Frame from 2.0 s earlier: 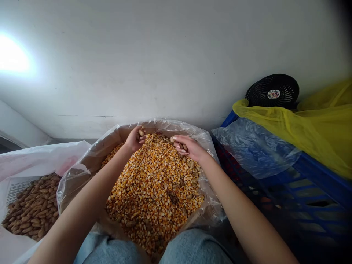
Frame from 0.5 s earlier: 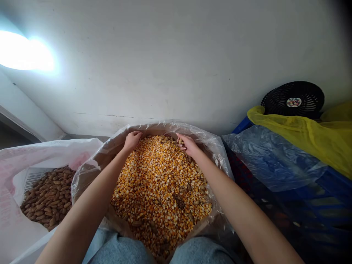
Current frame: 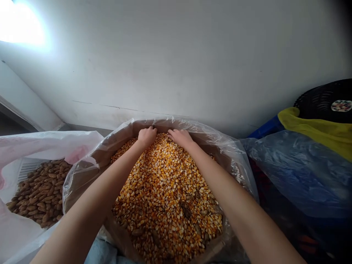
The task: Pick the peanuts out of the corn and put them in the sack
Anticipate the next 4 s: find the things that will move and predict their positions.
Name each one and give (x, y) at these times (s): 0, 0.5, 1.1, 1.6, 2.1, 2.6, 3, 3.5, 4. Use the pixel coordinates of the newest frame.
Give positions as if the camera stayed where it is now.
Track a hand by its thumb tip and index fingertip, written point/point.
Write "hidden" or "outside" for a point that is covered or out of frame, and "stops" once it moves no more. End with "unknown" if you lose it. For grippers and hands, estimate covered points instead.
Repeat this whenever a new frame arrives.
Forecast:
handful of peanuts: hidden hidden (155, 133) (144, 134) (128, 135) hidden hidden hidden hidden
handful of peanuts: hidden hidden (187, 138) (174, 142) (157, 148) (133, 156) hidden hidden hidden
left hand: (156, 134)/(157, 134) (159, 132)/(156, 133) (160, 124)/(159, 132) (177, 140)/(175, 140) (136, 122)/(140, 126) outside/(11, 179) outside (72, 170)/(81, 162) (112, 165)/(117, 162)
right hand: (168, 135)/(169, 134) (174, 135)/(175, 135) (185, 128)/(183, 133) (182, 142)/(179, 143) (177, 136)/(176, 137) (116, 144)/(121, 147) outside/(11, 142) (135, 234)/(126, 226) (120, 200)/(117, 190)

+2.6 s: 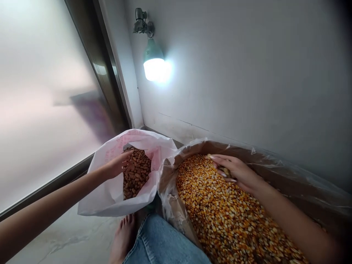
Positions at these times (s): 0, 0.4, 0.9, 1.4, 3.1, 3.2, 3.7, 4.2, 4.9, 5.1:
scoop of corn kernels: hidden hidden hidden hidden (227, 190) (229, 204) hidden hidden hidden hidden
left hand: (134, 151)/(136, 152) (122, 154)/(124, 150) (185, 164)/(186, 160) (204, 172)/(204, 170) (237, 168)/(238, 179) (239, 171)/(237, 177) (225, 160)/(224, 159) (220, 156)/(219, 157) (222, 163)/(220, 158) (223, 163)/(221, 159)
right hand: (212, 157)/(208, 159) (154, 147)/(155, 134) (206, 244)/(195, 230) (183, 202)/(180, 192) (251, 186)/(238, 182) (259, 191)/(245, 190) (302, 201)/(304, 208) (247, 179)/(238, 176) (274, 184)/(270, 179) (272, 176)/(262, 171)

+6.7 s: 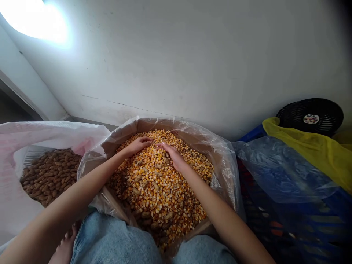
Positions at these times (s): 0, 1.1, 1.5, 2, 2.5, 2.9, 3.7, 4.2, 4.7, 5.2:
handful of peanuts: hidden (156, 151) (154, 149) (157, 154) (151, 144) (151, 144) (149, 143) (149, 150) (149, 157) (141, 158)
handful of peanuts: hidden hidden hidden hidden (178, 154) (173, 158) (168, 158) (182, 155) (171, 165) (161, 185)
left hand: (153, 142)/(154, 142) (159, 150)/(158, 150) (159, 145)/(158, 149) (165, 158)/(163, 158) (156, 139)/(156, 145) (161, 150)/(158, 149) (151, 132)/(150, 139) (165, 171)/(163, 172) (160, 148)/(157, 153) (147, 160)/(143, 163)
right hand: (164, 143)/(157, 143) (172, 152)/(170, 156) (172, 159)/(170, 159) (173, 152)/(173, 156) (179, 147)/(176, 150) (167, 160)/(169, 161) (164, 159)/(161, 155) (184, 143)/(181, 148) (162, 167)/(162, 171) (155, 187)/(158, 186)

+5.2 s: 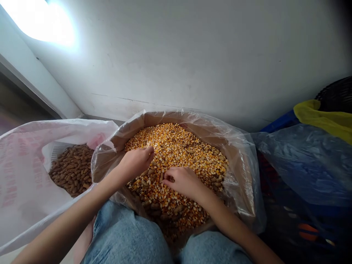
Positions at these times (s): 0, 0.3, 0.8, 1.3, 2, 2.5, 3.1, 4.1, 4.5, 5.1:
handful of peanuts: (147, 151) (142, 152) (132, 153) (131, 154) (130, 155) (130, 153) (129, 150) hidden hidden hidden
handful of peanuts: (169, 178) (176, 172) (188, 161) (181, 161) (172, 162) (163, 166) (172, 164) (168, 160) (168, 160) (172, 162)
left hand: (155, 153)/(151, 156) (155, 172)/(152, 170) (134, 148)/(137, 151) (144, 178)/(145, 176) (137, 145)/(138, 155) (145, 171)/(151, 171) (134, 146)/(134, 151) (138, 167)/(131, 170) (134, 165)/(128, 167) (127, 154)/(125, 159)
right hand: (164, 180)/(167, 179) (160, 178)/(166, 178) (188, 152)/(183, 156) (152, 163)/(152, 163) (163, 152)/(164, 161) (156, 171)/(155, 169) (165, 152)/(164, 160) (161, 154)/(158, 153) (162, 153)/(159, 152) (165, 150)/(163, 151)

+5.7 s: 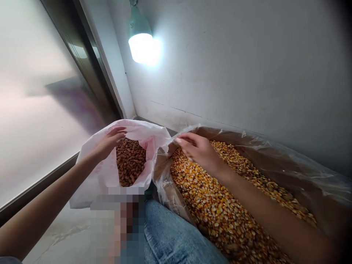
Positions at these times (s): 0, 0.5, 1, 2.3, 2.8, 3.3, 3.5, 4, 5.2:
handful of peanuts: hidden hidden hidden (199, 178) (197, 179) (195, 180) (233, 176) hidden (207, 201)
left hand: (126, 135)/(127, 130) (143, 147)/(146, 144) unknown
right hand: (177, 144)/(172, 145) (189, 150)/(188, 149) unknown

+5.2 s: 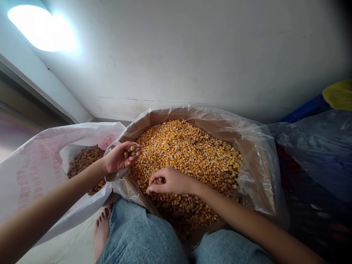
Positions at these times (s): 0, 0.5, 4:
handful of peanuts: (131, 152) (149, 141) hidden
handful of peanuts: (157, 182) (197, 137) hidden
left hand: (137, 146)/(139, 148) (159, 127)/(152, 135) (135, 141)/(136, 139)
right hand: (152, 190)/(150, 188) (191, 124)/(195, 132) (216, 122)/(213, 127)

